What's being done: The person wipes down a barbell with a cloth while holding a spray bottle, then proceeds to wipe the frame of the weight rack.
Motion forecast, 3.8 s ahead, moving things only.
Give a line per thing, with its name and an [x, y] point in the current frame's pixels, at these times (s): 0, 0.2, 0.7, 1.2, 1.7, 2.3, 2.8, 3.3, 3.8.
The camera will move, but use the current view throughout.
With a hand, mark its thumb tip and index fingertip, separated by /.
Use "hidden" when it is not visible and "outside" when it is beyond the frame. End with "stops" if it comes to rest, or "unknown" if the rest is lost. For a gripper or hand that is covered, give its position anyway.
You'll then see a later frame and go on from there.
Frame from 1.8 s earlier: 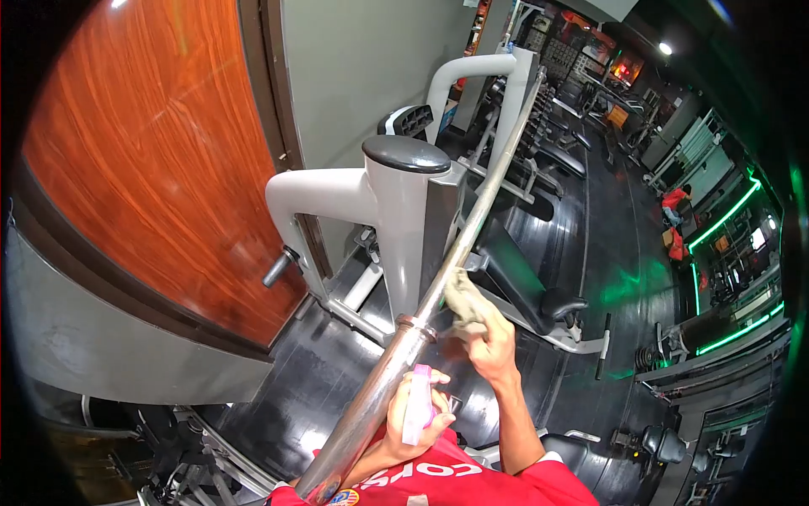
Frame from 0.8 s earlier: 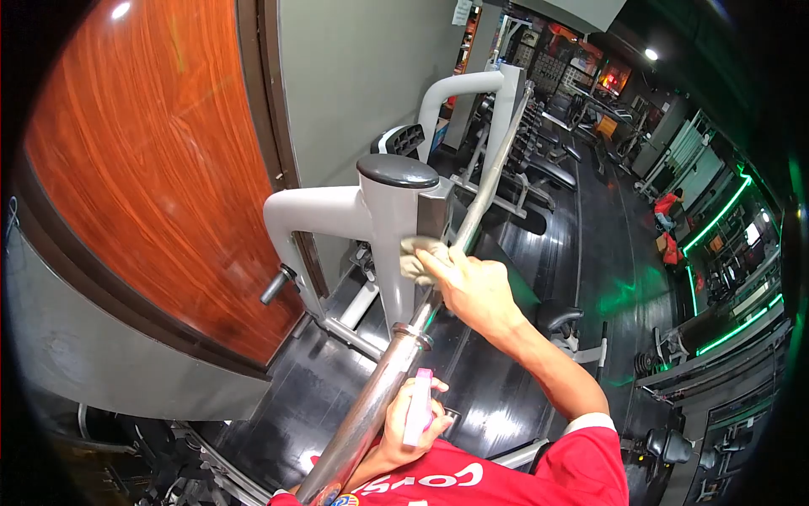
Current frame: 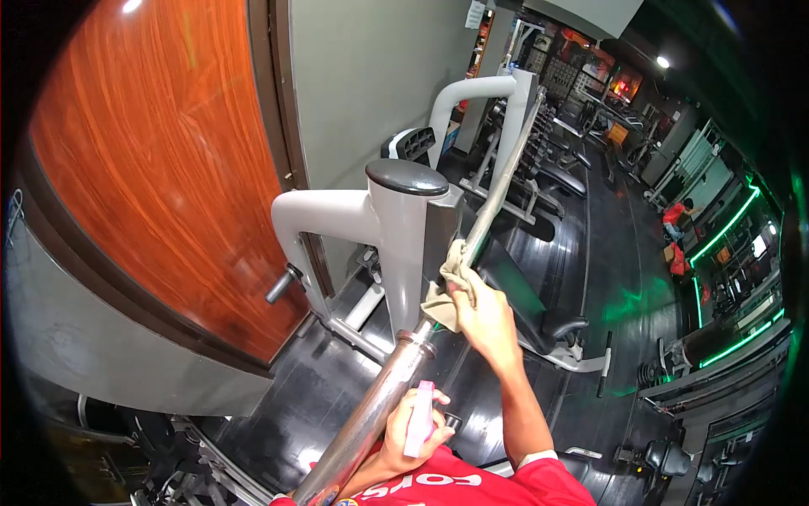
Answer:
beige cleaning cloth: [450, 285] [488, 255] [444, 190] [454, 188] [366, 169] [453, 227] [461, 278] [459, 260] [501, 257]
pink spray bottle: [420, 419] [420, 422] [422, 425] [415, 423] [416, 423] [430, 416] [469, 382] [466, 377] [480, 382]
left hand: [454, 429]/[435, 403] [454, 432]/[437, 406] [454, 436]/[438, 405] [450, 434]/[432, 402] [450, 432]/[432, 400] [463, 427]/[446, 391] [501, 388]/[468, 357] [492, 357]/[459, 351] [493, 359]/[477, 361]
right hand: [460, 288]/[464, 266] [496, 248]/[504, 213] [453, 186]/[468, 181] [463, 205]/[464, 161] [365, 170]/[368, 150] [454, 238]/[461, 201] [479, 293]/[466, 271] [478, 257]/[457, 245] [511, 259]/[490, 243]

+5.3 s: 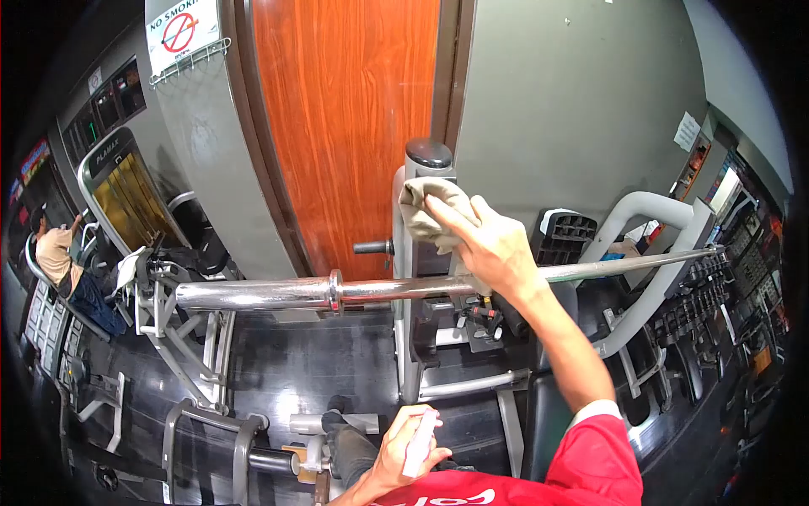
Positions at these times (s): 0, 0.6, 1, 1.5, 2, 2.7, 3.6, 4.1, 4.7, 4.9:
beige cleaning cloth: [427, 211] [434, 269] [354, 289] [364, 272] [370, 366] [412, 340] [452, 279] [491, 273] [468, 284] [457, 267]
pink spray bottle: [421, 443] [396, 442] [381, 429] [355, 426] [340, 430] [338, 433] [348, 437] [354, 435] [363, 431] [366, 427]
left hand: [452, 445]/[438, 420] [430, 450]/[413, 431] [414, 431]/[395, 409] [388, 425]/[372, 408] [371, 433]/[352, 408] [369, 436]/[348, 411] [377, 441]/[357, 414] [386, 440]/[364, 412] [394, 436]/[376, 410] [394, 430]/[380, 408]
right hand: [461, 236]/[433, 200] [468, 275]/[437, 266] [380, 303]/[353, 269] [399, 311]/[382, 276] [370, 368]/[368, 335] [432, 344]/[408, 337] [462, 290]/[459, 270] [488, 267]/[501, 264] [479, 293]/[477, 272] [483, 292]/[464, 248]

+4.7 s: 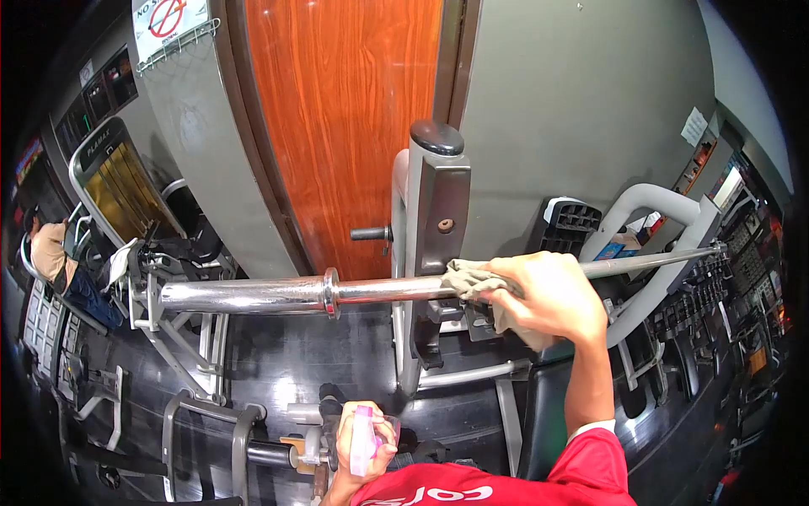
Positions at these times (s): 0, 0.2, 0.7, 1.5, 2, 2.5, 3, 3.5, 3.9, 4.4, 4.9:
beige cleaning cloth: [478, 285] [472, 272] [488, 314] [504, 207] [486, 262] [411, 181] [440, 145] [451, 125] [447, 214] [488, 315] [454, 323]
pink spray bottle: [364, 440] [367, 436] [373, 426] [389, 423] [385, 426] [383, 431] [373, 441] [372, 437] [368, 445] [360, 450] [370, 455]
left hand: [397, 446]/[377, 417] [397, 440]/[381, 414] [409, 423]/[390, 406] [407, 419]/[405, 388] [414, 435]/[405, 413] [409, 438]/[403, 419] [394, 446]/[395, 422] [394, 443]/[392, 419] [392, 450]/[389, 427] [390, 458]/[380, 433] [397, 458]/[390, 438]
right hand: [490, 296]/[488, 271] [499, 300]/[481, 251] [495, 304]/[518, 267] [503, 212]/[506, 160] [495, 255]/[490, 239] [427, 226]/[420, 201] [450, 145]/[432, 116] [436, 114]/[437, 108] [473, 228]/[451, 182] [494, 315]/[484, 282] [462, 347]/[465, 305]

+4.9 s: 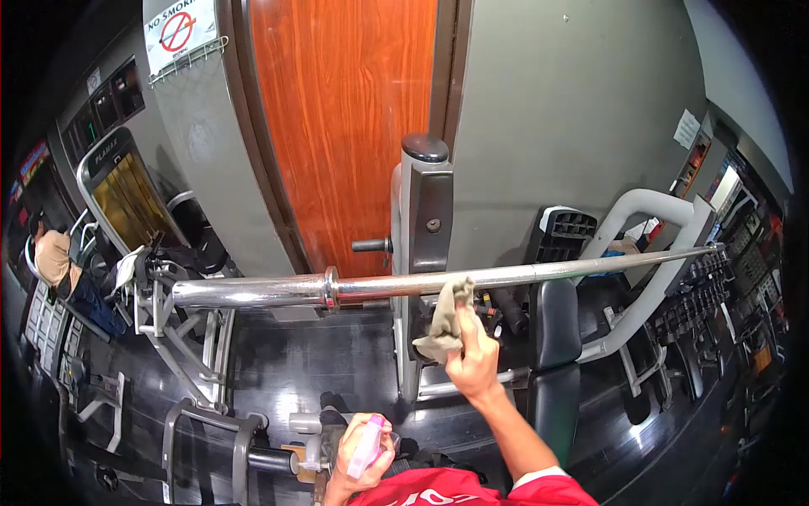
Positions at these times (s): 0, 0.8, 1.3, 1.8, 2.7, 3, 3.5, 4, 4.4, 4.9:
beige cleaning cloth: [446, 319] [411, 328] [470, 338] [430, 354] [419, 347] [442, 360] [457, 321] [445, 346] [431, 373] [429, 381]
right hand: [454, 343]/[455, 301] [417, 344]/[420, 320] [470, 330]/[466, 315] [430, 349]/[435, 351] [427, 351]/[426, 345] [439, 354]/[436, 353] [480, 296]/[474, 289] [443, 346]/[441, 338] [430, 368]/[434, 360] [434, 364]/[424, 366]

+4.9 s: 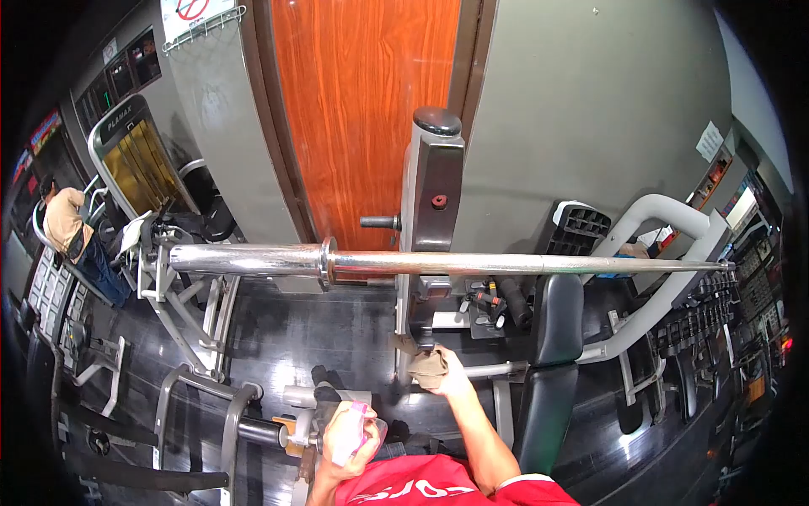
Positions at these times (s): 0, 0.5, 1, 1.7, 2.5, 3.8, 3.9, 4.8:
beige cleaning cloth: [423, 366] [463, 347] [423, 331] [416, 308] [399, 294] [440, 272] [428, 273] [393, 257]
pink spray bottle: [349, 433] [336, 437] [347, 434] [329, 419] [330, 426] [341, 419] [344, 418] [337, 413]
left hand: [376, 440]/[369, 419] [364, 444]/[355, 424] [372, 443]/[367, 428] [355, 426]/[347, 407] [352, 432]/[346, 414] [366, 429]/[363, 407] [369, 428]/[365, 405] [361, 422]/[355, 399]
right hand: [431, 348]/[421, 350] [471, 340]/[459, 338] [428, 329]/[435, 329] [436, 326]/[423, 301] [415, 325]/[409, 298] [442, 283]/[438, 265] [426, 280]/[422, 263] [397, 299]/[394, 264]

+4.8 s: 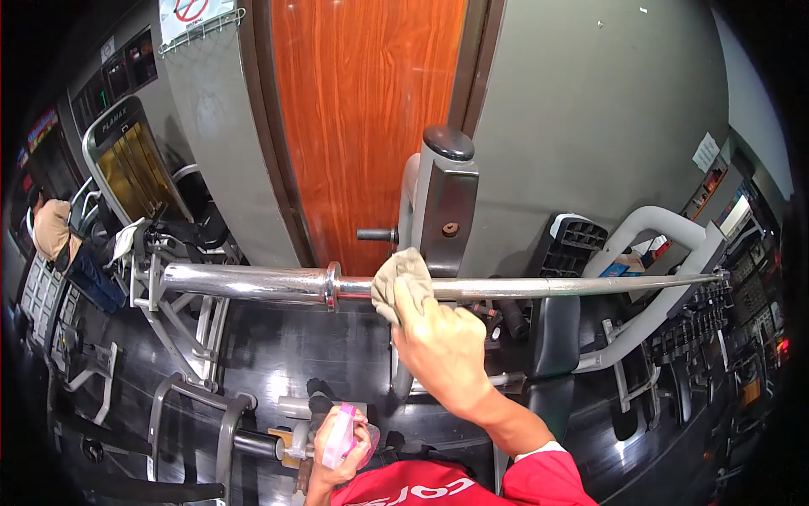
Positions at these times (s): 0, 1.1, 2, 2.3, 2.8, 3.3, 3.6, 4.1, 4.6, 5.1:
beige cleaning cloth: [399, 283] [462, 311] [499, 336] [475, 284] [540, 385] [558, 407] [564, 408] [464, 277] [524, 282] [603, 282]
pink spray bottle: [341, 436] [363, 441] [419, 440] [423, 414] [441, 398] [481, 416] [480, 432] [425, 451] [394, 449] [383, 455]
left hand: [366, 444]/[359, 422] [389, 451]/[383, 430] [438, 471]/[441, 423] [453, 441]/[441, 397] [476, 409]/[462, 386] [507, 427]/[510, 389] [507, 442]/[510, 410] [455, 454]/[456, 432] [426, 455]/[423, 434] [413, 459]/[408, 445]
right hand: [403, 326]/[401, 291] [449, 288]/[449, 295] [503, 350]/[504, 317] [484, 324]/[489, 282] [535, 399]/[544, 379] [554, 421]/[567, 399] [561, 418]/[570, 398] [473, 319]/[479, 278] [513, 311]/[533, 280] [586, 298]/[604, 280]

